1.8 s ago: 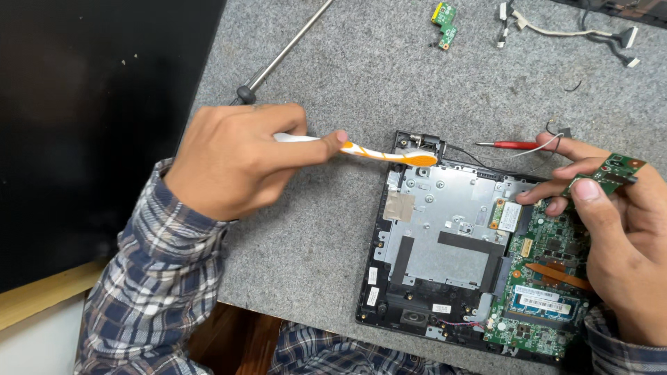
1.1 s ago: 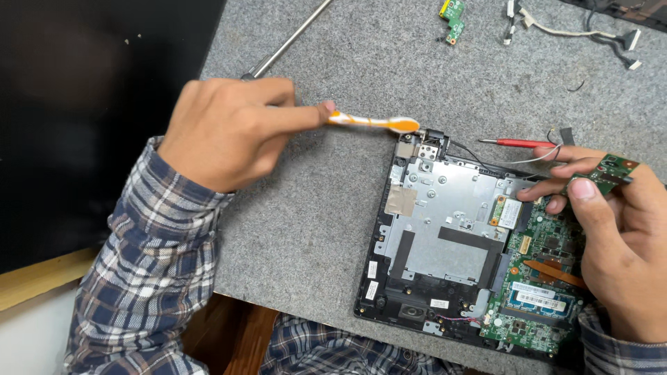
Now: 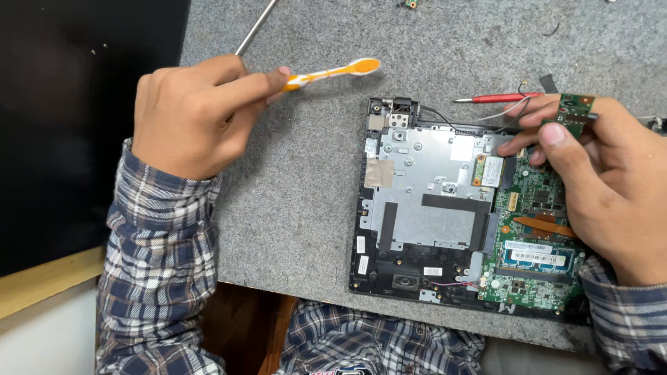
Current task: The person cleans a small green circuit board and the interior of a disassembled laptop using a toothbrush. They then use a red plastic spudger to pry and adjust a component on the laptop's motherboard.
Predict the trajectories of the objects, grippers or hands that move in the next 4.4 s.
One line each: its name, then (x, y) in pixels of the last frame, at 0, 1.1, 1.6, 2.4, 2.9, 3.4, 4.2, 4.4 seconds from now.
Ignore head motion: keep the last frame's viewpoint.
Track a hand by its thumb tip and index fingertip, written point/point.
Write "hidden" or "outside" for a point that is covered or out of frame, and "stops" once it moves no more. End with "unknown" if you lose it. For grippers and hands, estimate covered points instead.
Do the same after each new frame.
orange and white toothbrush: (297, 81) (328, 172) (284, 134) (319, 159) (305, 167) (318, 187) (323, 188) (335, 196)
left hand: (274, 83)/(279, 81) (302, 169)/(314, 171) (273, 118)/(268, 133) (292, 147)/(307, 148) (292, 154)/(300, 160) (304, 182)/(312, 180) (305, 179)/(318, 183) (305, 171)/(318, 182)
right hand: (549, 122)/(533, 121) (554, 121)/(537, 124) (542, 126)/(526, 119) (545, 125)/(531, 121) (539, 129)/(521, 128) (549, 122)/(529, 123) (547, 119)/(515, 119) unknown

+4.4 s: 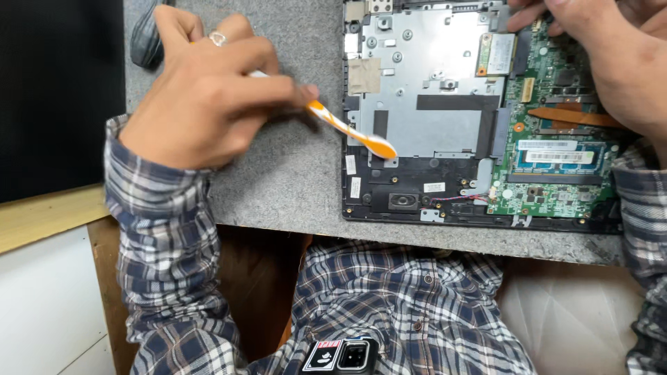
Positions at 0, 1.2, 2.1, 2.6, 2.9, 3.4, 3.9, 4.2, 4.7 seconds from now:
orange and white toothbrush: (318, 109) (379, 190) (352, 170) (310, 159) (321, 156) (332, 171) (378, 132) (383, 124) (411, 164)
left hand: (281, 82)/(296, 92) (349, 194)/(372, 183) (311, 179)/(344, 171) (298, 181)/(323, 169) (276, 161)/(307, 154) (300, 173)/(314, 159) (337, 133)/(355, 122) (317, 139)/(370, 118) (378, 169)/(400, 157)

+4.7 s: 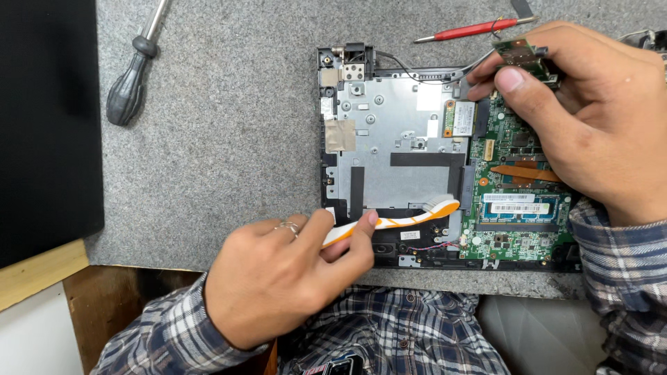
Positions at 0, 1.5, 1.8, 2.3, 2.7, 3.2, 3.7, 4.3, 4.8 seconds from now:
orange and white toothbrush: (382, 223) (390, 89) (377, 101) (388, 103) (387, 100) (281, 90) (284, 98) (233, 95) (268, 133)
long green circuit board with ports: (523, 58) (525, 57) (523, 60) (520, 71) (524, 49) (548, 34) (560, 34) (547, 49) (554, 42)
left hand: (351, 228)/(371, 216) (348, 54)/(380, 70) (330, 70)/(376, 76) (341, 61)/(380, 65) (345, 78)/(379, 76) (264, 84)/(280, 83) (240, 89)/(261, 89) (198, 97)/(223, 94) (242, 120)/(257, 127)
right hand: (503, 60)/(484, 66) (501, 64)/(484, 71) (498, 65)/(484, 71) (498, 66)/(484, 68) (507, 61)/(489, 57) (524, 51)/(504, 50) (527, 49)/(507, 49) (524, 57)/(505, 56) (525, 55)/(503, 56)

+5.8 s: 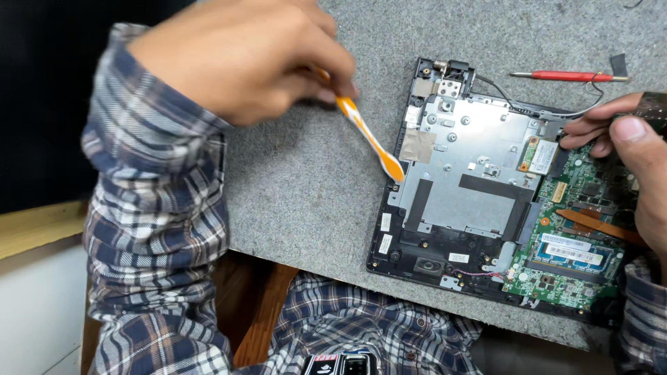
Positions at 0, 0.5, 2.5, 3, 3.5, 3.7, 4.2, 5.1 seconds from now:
orange and white toothbrush: (349, 107) (373, 171) hidden hidden outside outside (569, 228) (394, 91)
left hand: (328, 107)/(342, 115) (345, 137)/(344, 156) unknown

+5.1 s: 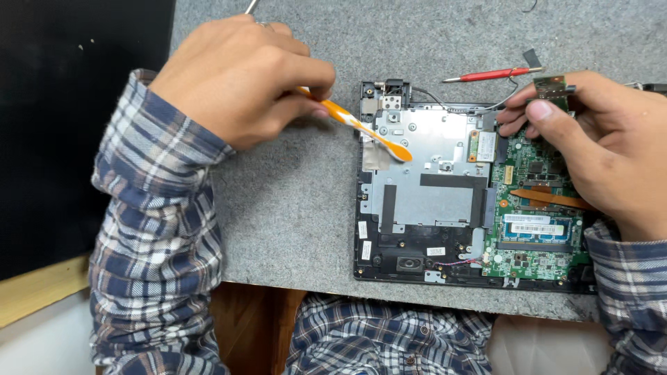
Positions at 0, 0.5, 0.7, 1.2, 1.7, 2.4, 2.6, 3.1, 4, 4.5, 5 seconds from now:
orange and white toothbrush: (340, 114) (323, 112) (329, 125) (318, 83) (398, 5) (419, 36) (430, 56) outside (352, 16) (335, 55) (335, 55)
long green circuit board with ports: (551, 92) (550, 91) (550, 96) (546, 97) (531, 116) (492, 147) (501, 144) (570, 106) (373, 167) stops
left hand: (332, 116)/(311, 112) (311, 112)/(289, 111) (305, 109)/(293, 106) (293, 76)/(278, 71) (389, 59)/(388, 38) (443, 118)/(429, 126) (449, 139)/(429, 147) (369, 48)/(360, 68) (329, 87)/(348, 55) (348, 191)/(389, 122) (350, 181)/(393, 117)
right hand: (532, 100)/(516, 99) (532, 101)/(513, 101) (532, 104)/(514, 103) (529, 107)/(511, 106) (529, 142)/(522, 92) (512, 180)/(511, 136) (519, 163)/(519, 125) (598, 112)/(590, 93) (384, 150)/(372, 117) (386, 144)/(393, 97) (379, 139)/(390, 109)

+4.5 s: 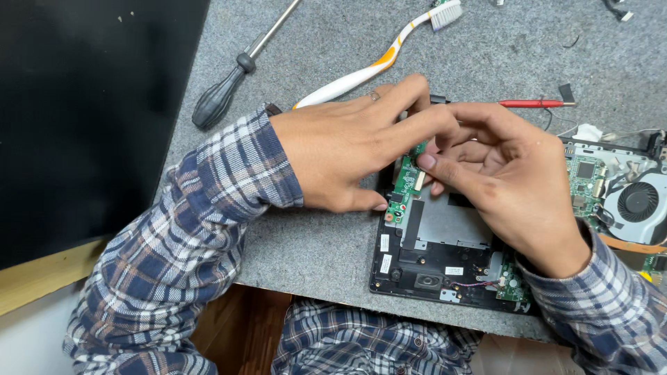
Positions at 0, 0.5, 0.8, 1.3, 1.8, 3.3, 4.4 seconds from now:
left hand: (377, 204)/(436, 143) (379, 194)/(439, 137) (384, 189)/(440, 135) (377, 175)/(447, 137) (376, 188)/(437, 147) (382, 200)/(446, 144) (389, 192)/(406, 156)
right hand: (423, 162)/(435, 116) (415, 156)/(433, 128) (415, 151)/(433, 144) (420, 198)/(426, 151) (416, 188)/(430, 153) (413, 182)/(426, 146) (419, 185)/(422, 140)

